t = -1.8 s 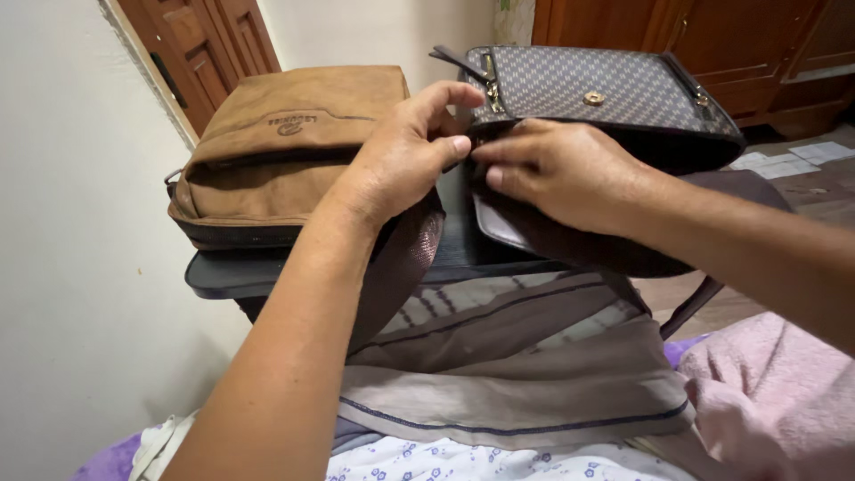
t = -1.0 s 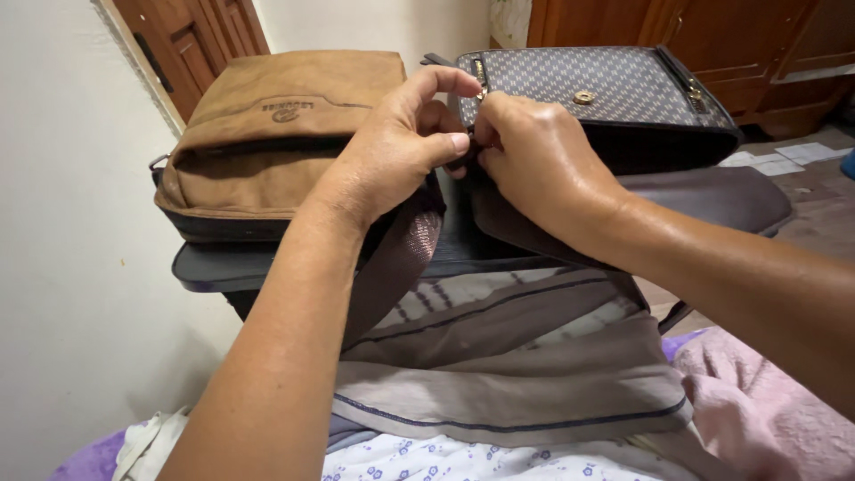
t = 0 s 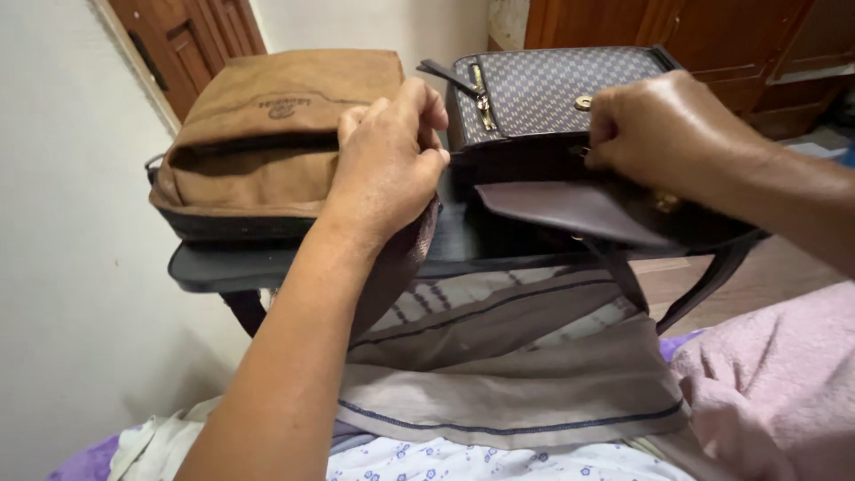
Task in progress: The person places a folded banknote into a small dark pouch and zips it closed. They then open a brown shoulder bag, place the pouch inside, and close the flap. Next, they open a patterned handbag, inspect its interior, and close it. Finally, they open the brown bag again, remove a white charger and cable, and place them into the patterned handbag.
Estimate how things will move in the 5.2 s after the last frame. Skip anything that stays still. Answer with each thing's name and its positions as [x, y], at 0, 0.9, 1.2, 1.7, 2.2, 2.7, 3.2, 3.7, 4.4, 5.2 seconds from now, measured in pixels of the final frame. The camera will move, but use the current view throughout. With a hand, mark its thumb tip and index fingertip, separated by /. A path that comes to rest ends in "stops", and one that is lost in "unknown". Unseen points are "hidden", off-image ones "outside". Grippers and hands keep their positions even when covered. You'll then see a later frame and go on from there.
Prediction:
patterned handbag with dark flap and strap: [581, 140] [592, 143] [598, 142] [605, 139] [620, 132] [606, 133] [604, 128] [609, 123] [598, 114] [567, 126]
left hand: [438, 150]/[437, 125] [439, 158]/[431, 134] [437, 160]/[427, 139] [484, 192]/[471, 152] [468, 149]/[470, 113] [478, 161]/[488, 127] [491, 182]/[485, 131] [509, 179]/[508, 129] [485, 157]/[480, 103] [190, 149]/[176, 150]
right hand: [596, 161]/[604, 153] [708, 158]/[717, 146] [721, 150]/[723, 149] [656, 237]/[607, 179] [628, 118]/[632, 78] [592, 111]/[600, 88] [584, 116]/[594, 80] [579, 128]/[588, 86] [526, 137]/[520, 95] [339, 204]/[338, 111]

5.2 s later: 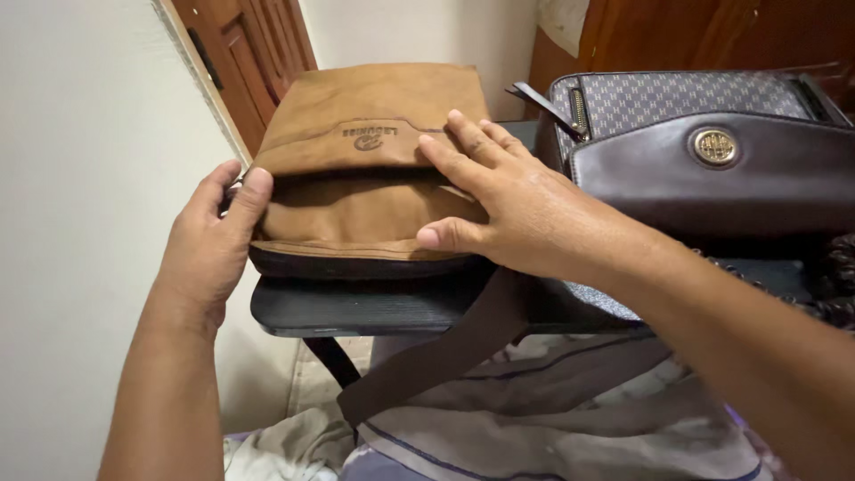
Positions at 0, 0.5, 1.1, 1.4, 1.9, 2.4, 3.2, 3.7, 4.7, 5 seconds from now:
tan brown shoulder bag: [371, 168] [378, 173] [377, 170] [370, 170] [366, 172] [361, 187] [357, 196] stops
left hand: [262, 172]/[240, 166] [243, 186]/[268, 186] [277, 247]/[281, 221] [243, 274]/[258, 256] [216, 227]/[229, 238] [196, 242]/[213, 205] [183, 216]/[199, 196] [163, 240]/[177, 220] [251, 278]/[257, 300] [348, 271]/[372, 267]
right hand: [421, 241]/[419, 136] [391, 288]/[375, 190] [382, 282]/[371, 205] [381, 281]/[368, 203] [279, 261]/[255, 217] [210, 293]/[205, 236] [201, 300]/[198, 256] [297, 353]/[290, 372] [408, 317]/[421, 337] [364, 302]/[378, 318]

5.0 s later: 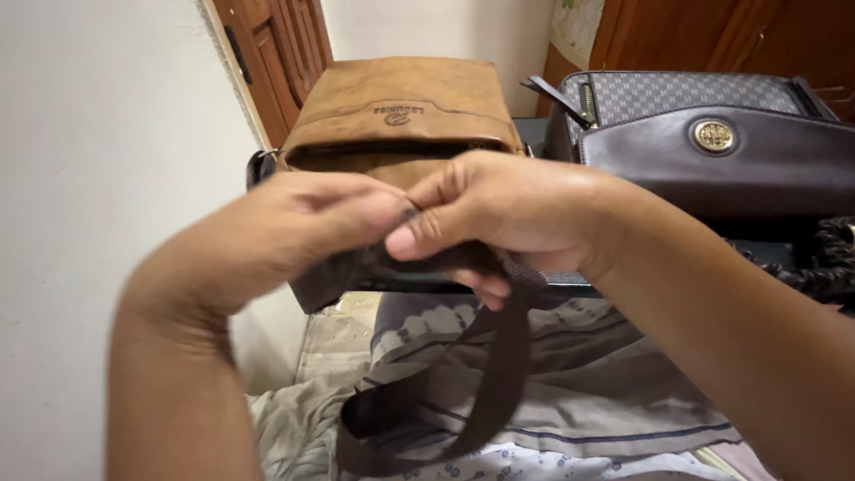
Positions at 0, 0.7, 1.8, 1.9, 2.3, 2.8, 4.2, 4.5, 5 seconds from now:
left hand: [384, 219]/[401, 225] [411, 228]/[419, 248] [246, 208]/[249, 236] [291, 207]/[303, 228] [368, 206]/[367, 221] [258, 203]/[266, 225] [578, 295]/[559, 309] [510, 287]/[499, 308] [463, 237]/[458, 248]
right hand: [401, 241]/[410, 260] [411, 246]/[416, 255] [423, 257]/[428, 259] [418, 244]/[420, 249] [410, 263]/[413, 263] [455, 248]/[466, 268] [546, 224]/[532, 222] [546, 224]/[525, 211] [636, 174]/[602, 169]

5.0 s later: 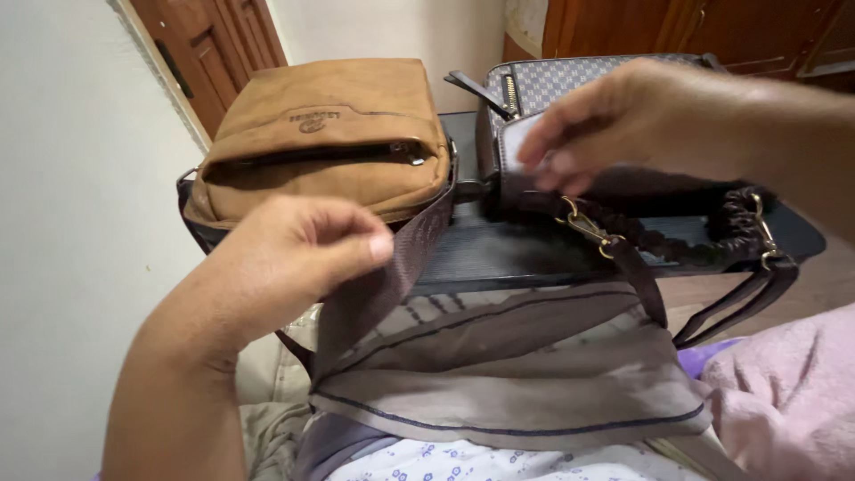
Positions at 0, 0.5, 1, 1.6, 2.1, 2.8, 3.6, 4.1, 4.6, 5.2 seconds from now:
patterned handbag with dark flap and strap: [621, 134] [621, 134] [629, 126] [632, 132] [627, 130] [648, 132] [639, 130] stops
tan brown shoulder bag: [323, 150] [344, 161] stops
left hand: [385, 242]/[385, 253] [540, 220]/[543, 215] [568, 185]/[562, 186] [577, 219]/[567, 190] [515, 190]/[516, 171] [535, 187]/[537, 159] [562, 270]/[545, 248] [512, 243]/[507, 240] [452, 289]/[458, 300] [550, 306]/[493, 249]
right hand: [556, 167]/[528, 163] [612, 240]/[590, 208] [591, 206]/[560, 186] [583, 210]/[564, 200] [589, 171]/[562, 162] [580, 268]/[587, 286] [595, 286]/[624, 314] [603, 287]/[638, 304] [651, 303]/[674, 320] [591, 287]/[616, 323]

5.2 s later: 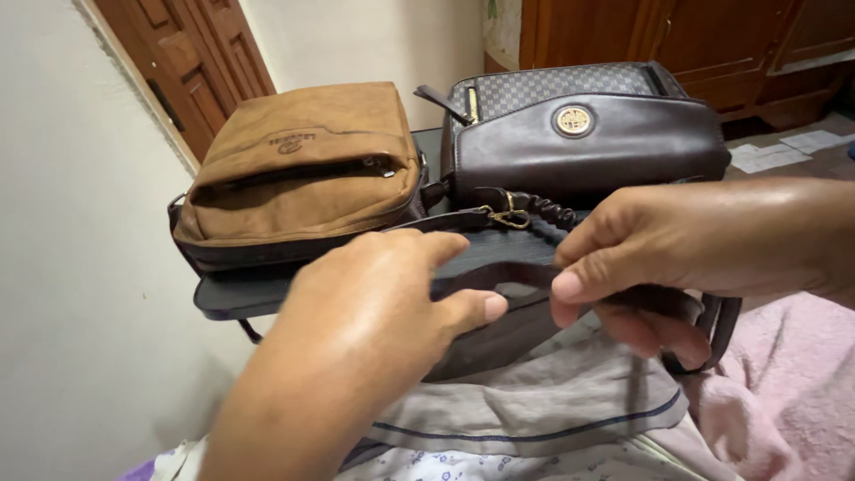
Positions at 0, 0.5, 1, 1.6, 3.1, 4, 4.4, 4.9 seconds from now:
left hand: [508, 300]/[458, 251] [552, 289]/[537, 260] [390, 286]/[396, 306] [466, 285]/[457, 314] [410, 313]/[405, 309] [459, 289]/[466, 328] [485, 338]/[487, 355] [583, 337]/[589, 337]
right hand: [552, 282]/[580, 316] [562, 291]/[583, 316] [618, 268]/[648, 293] [568, 323]/[566, 340] [581, 297]/[597, 343] [574, 310]/[570, 294] [650, 299]/[632, 296] [688, 286]/[638, 291]

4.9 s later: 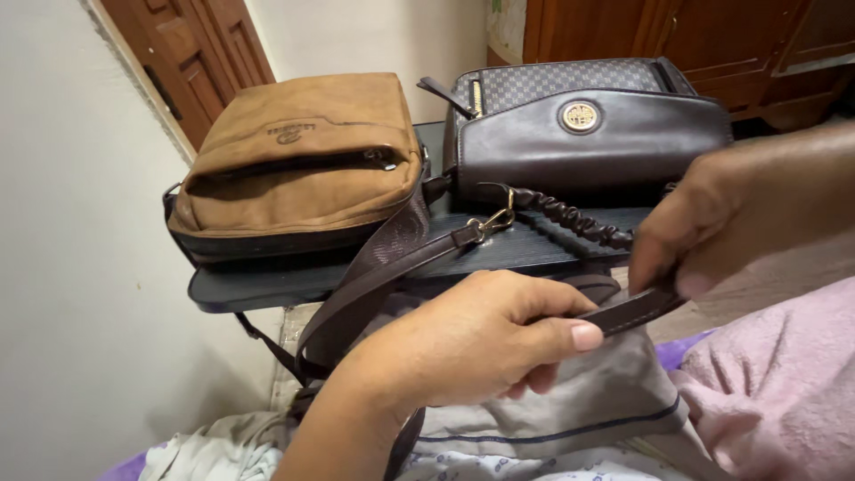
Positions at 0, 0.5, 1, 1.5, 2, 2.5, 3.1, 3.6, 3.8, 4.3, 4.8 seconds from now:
left hand: [590, 340]/[595, 340] [577, 325]/[586, 301] [623, 360]/[646, 327] [600, 384]/[619, 344] [484, 203]/[482, 169] [477, 235]/[470, 185] [391, 241]/[382, 175] [402, 225]/[399, 184] [404, 228]/[401, 186] [324, 202]/[332, 162] [269, 202]/[260, 146]
right hand: [694, 290]/[643, 294] [727, 250]/[702, 248] [720, 277]/[674, 283] [721, 277]/[692, 293] [636, 147]/[625, 127] [573, 211]/[547, 156] [461, 203]/[448, 135] [483, 207]/[453, 142] [484, 209]/[459, 136] [478, 208]/[462, 135] [464, 220]/[429, 155]

